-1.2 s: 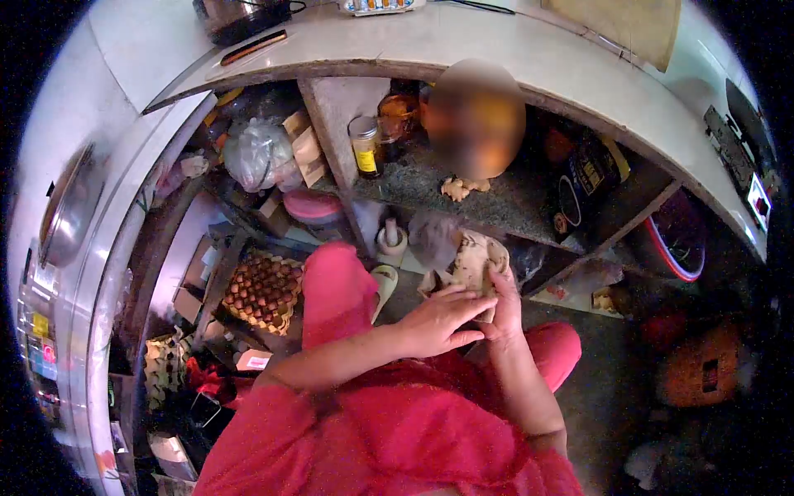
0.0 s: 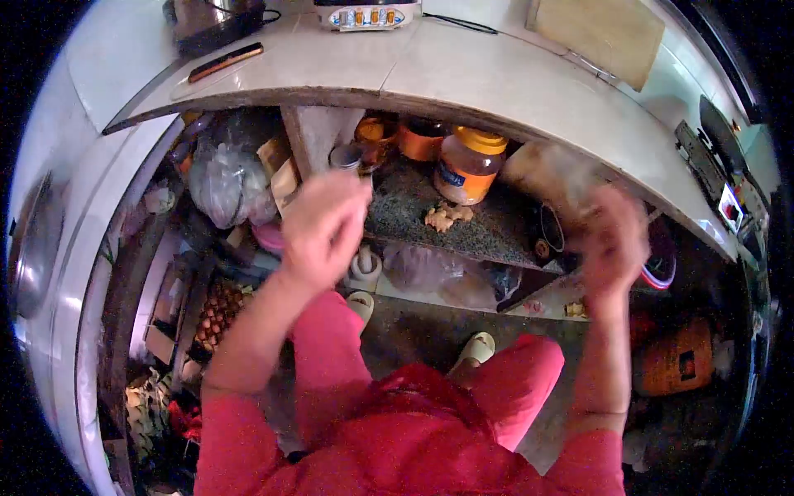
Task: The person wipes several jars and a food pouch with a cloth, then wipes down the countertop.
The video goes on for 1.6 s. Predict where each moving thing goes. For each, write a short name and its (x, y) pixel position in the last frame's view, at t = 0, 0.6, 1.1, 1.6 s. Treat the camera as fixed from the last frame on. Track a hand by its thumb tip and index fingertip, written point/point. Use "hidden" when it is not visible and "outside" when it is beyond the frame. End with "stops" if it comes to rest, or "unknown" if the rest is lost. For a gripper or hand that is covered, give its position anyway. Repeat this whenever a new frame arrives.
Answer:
beige cleaning cloth: (552, 177) (624, 135) (593, 106) (524, 84)
left hand: (361, 209)/(368, 195) (400, 50)/(369, 11) (404, 49)/(375, 20) (404, 62)/(381, 29)
right hand: (594, 225)/(590, 192) (625, 157)/(625, 145) (563, 105)/(567, 94) (539, 117)/(522, 99)

